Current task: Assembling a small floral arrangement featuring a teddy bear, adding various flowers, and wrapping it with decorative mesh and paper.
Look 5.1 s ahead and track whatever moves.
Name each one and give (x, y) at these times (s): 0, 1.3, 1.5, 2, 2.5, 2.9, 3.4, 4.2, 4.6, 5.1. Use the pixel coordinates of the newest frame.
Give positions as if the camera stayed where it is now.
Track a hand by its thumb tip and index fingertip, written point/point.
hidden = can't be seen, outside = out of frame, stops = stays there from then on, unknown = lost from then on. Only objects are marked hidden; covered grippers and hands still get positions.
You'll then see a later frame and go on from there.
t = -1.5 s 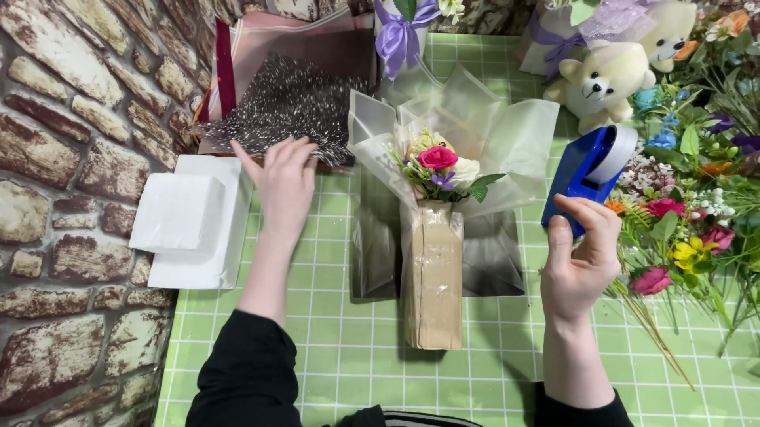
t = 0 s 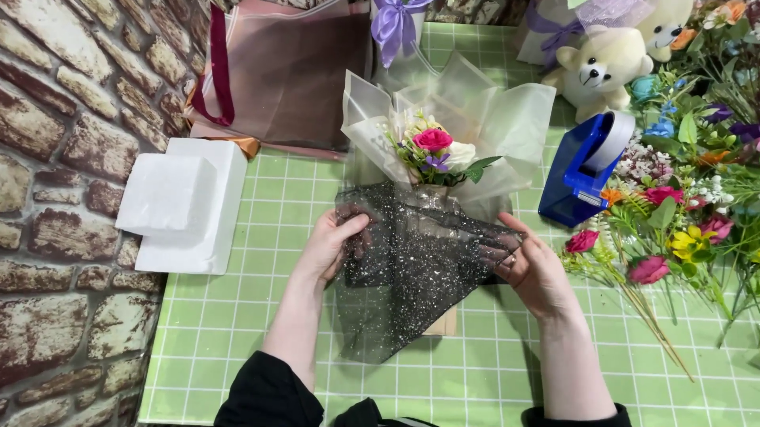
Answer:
black mesh with white speckles: (410, 261) (457, 213) (458, 291) (421, 300) (410, 258) (414, 251) (426, 265) (430, 260) (439, 274) (444, 280)
left hand: (367, 220)/(365, 214) (377, 182)/(387, 172) (362, 288)/(397, 263) (321, 281)/(345, 271) (299, 289)/(347, 288) (338, 298)/(344, 302) (343, 291)/(349, 301) (396, 235)/(386, 232) (405, 254)/(394, 258) (422, 273)/(416, 268)
right hand: (534, 239)/(508, 217) (620, 224)/(705, 165) (713, 377)/(624, 374) (498, 362)/(479, 345) (443, 226)/(442, 216) (516, 278)/(489, 232) (531, 285)/(530, 282) (552, 253)/(561, 245) (482, 288)/(483, 274) (491, 271)/(497, 256)

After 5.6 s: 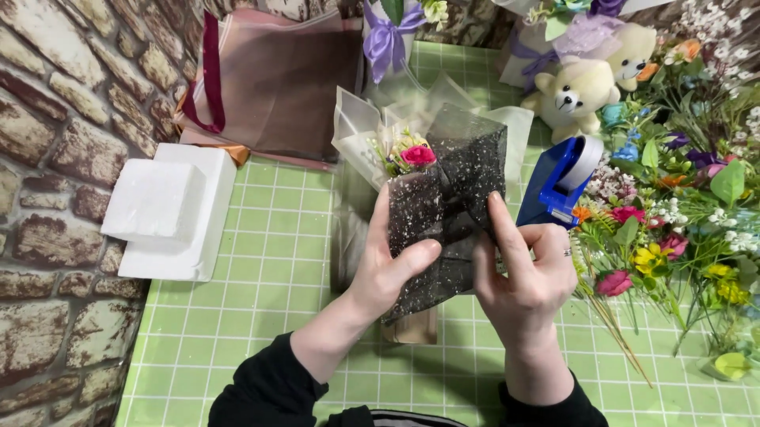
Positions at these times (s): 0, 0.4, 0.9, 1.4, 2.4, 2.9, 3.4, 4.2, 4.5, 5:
black mesh with white speckles: (449, 213) (456, 244) (446, 271) (425, 260) (459, 248) (440, 257) (422, 258) (484, 171) (452, 175) (481, 169)
left hand: (441, 241)/(414, 169) (444, 248)/(449, 207) (390, 271)/(411, 262) (363, 281)/(364, 284) (396, 291)/(388, 236) (389, 278)/(391, 259) (381, 288)/(385, 246) (469, 225)/(465, 209) (436, 199)/(438, 188) (469, 214)/(466, 181)
right hand: (492, 229)/(490, 203) (488, 233)/(514, 185) (463, 298)/(462, 299) (431, 282)/(444, 254) (478, 249)/(471, 250) (462, 260)/(465, 256) (447, 269)/(450, 263) (490, 213)/(514, 207) (468, 220)/(494, 213) (483, 224)/(495, 207)

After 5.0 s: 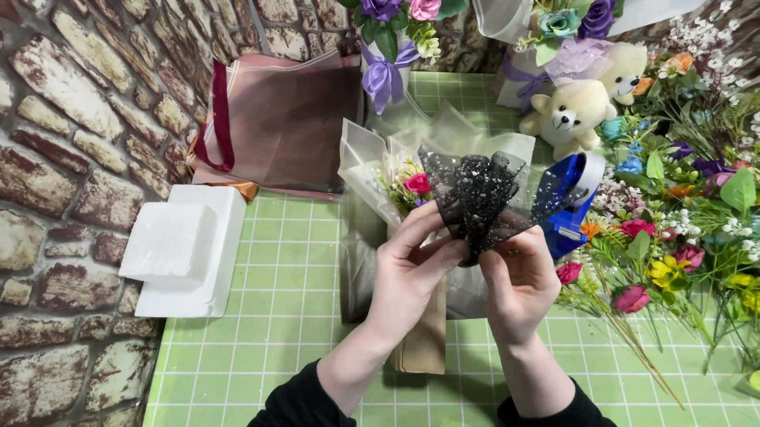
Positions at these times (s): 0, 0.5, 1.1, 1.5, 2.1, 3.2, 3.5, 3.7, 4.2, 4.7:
black mesh with white speckles: (481, 198) (467, 194) (480, 181) (480, 190) (477, 191) (478, 214) (490, 211) (499, 207) stops
left hand: (471, 245)/(466, 212) (462, 239)/(449, 218) (457, 223)/(443, 197) (458, 224)/(439, 187) (457, 228)/(434, 192) (478, 231)/(463, 220) (472, 237)/(458, 229) (459, 233)/(458, 229) (462, 234)/(459, 214) (471, 240)/(462, 215)
right hand: (487, 251)/(498, 233) (485, 244)/(504, 218) (474, 228)/(488, 206) (493, 229)/(493, 210) (477, 232)/(485, 206) (467, 235)/(483, 207) (476, 229)/(491, 210) (489, 229)/(495, 213) (501, 240)/(495, 264) (475, 243)/(486, 215)

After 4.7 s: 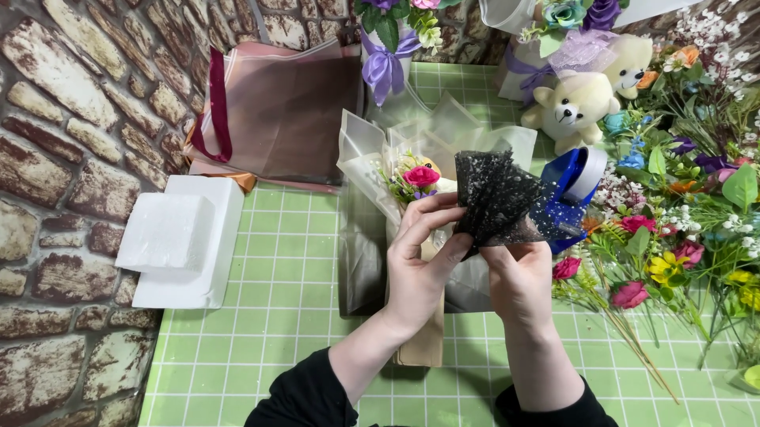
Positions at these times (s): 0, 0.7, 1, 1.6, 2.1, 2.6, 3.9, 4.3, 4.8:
black mesh with white speckles: (501, 199) (484, 199) (479, 208) (501, 201) (480, 206) (484, 202) (489, 192) (499, 198) (491, 198)
left hand: (471, 234)/(462, 208) (465, 231)/(454, 226) (464, 228)/(453, 226) (464, 230)/(458, 212) (456, 226)/(442, 222) (466, 220)/(460, 220) (465, 224)/(445, 214) (476, 238)/(463, 215) (463, 229)/(427, 212)
right hand: (474, 237)/(486, 209) (483, 226)/(481, 216) (477, 226)/(485, 216) (467, 228)/(474, 228) (464, 242)/(469, 224) (461, 232)/(467, 214) (483, 230)/(509, 185) (486, 228)/(508, 193) (480, 246)/(513, 217)

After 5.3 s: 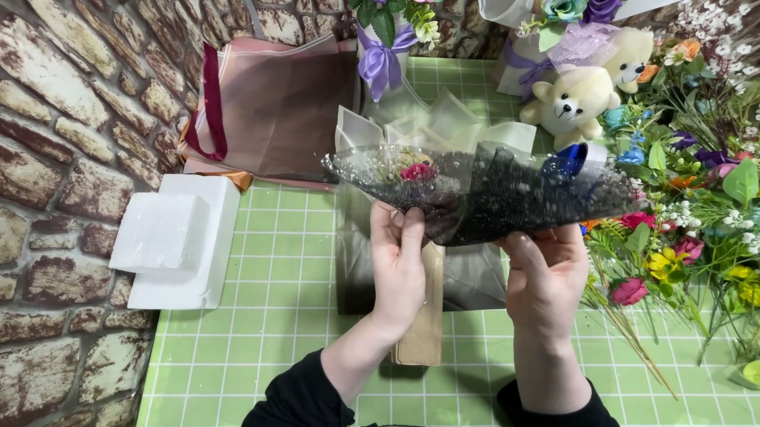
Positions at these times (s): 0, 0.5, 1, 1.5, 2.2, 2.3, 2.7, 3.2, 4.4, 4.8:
black mesh with white speckles: (489, 196) (463, 162) (432, 224) (420, 277) (411, 283) (411, 283) (414, 284) (418, 288) (405, 275) (421, 283)
left hand: (405, 223)/(405, 213) (379, 205)/(372, 187) (387, 247)/(359, 221) (377, 312)/(360, 283) (409, 326)/(413, 316) (404, 323)/(413, 312) (417, 341)/(416, 319) (427, 341)/(415, 326) (404, 310)/(403, 312) (425, 305)/(409, 319)
right hand: (512, 232)/(531, 212) (551, 228)/(567, 215) (514, 294)/(561, 237) (464, 342)/(457, 338) (474, 310)/(483, 292) (474, 309)/(490, 285) (458, 349)/(507, 296) (483, 332)/(471, 325) (438, 305)/(439, 291) (450, 305)/(452, 294)

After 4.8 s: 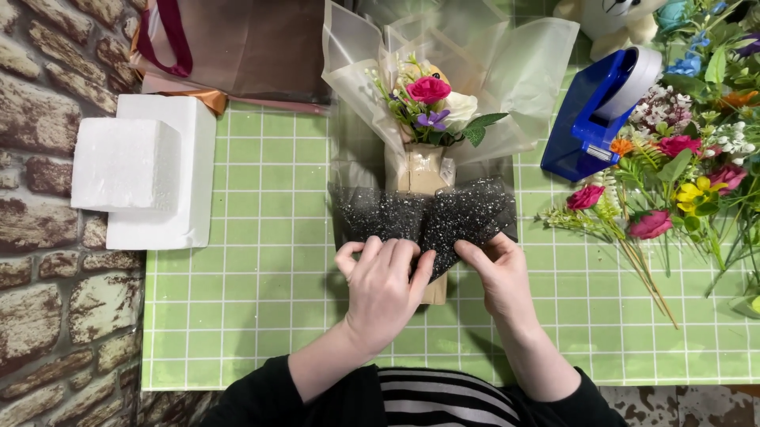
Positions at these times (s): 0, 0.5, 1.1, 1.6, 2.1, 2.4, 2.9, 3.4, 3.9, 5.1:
black mesh with white speckles: (427, 222) (435, 220) (469, 206) (419, 202) (422, 202) (441, 219) (455, 204) (458, 157) (459, 155) (487, 189)
left hand: (433, 248)/(415, 262) (430, 253)/(431, 246) (414, 249)/(411, 244) (407, 241)/(385, 220) (422, 236)/(398, 220) (443, 252)/(415, 217) (458, 232)/(438, 202) (464, 176)/(437, 150) (465, 179)/(443, 156) (490, 214)/(481, 172)
right hand: (459, 244)/(461, 233) (455, 247)/(466, 223) (490, 239)/(510, 219) (443, 224)/(465, 207) (446, 228)/(452, 215) (459, 233)/(468, 214) (468, 225)/(478, 206) (463, 190)/(469, 182) (458, 195)/(469, 195) (564, 167)/(583, 167)

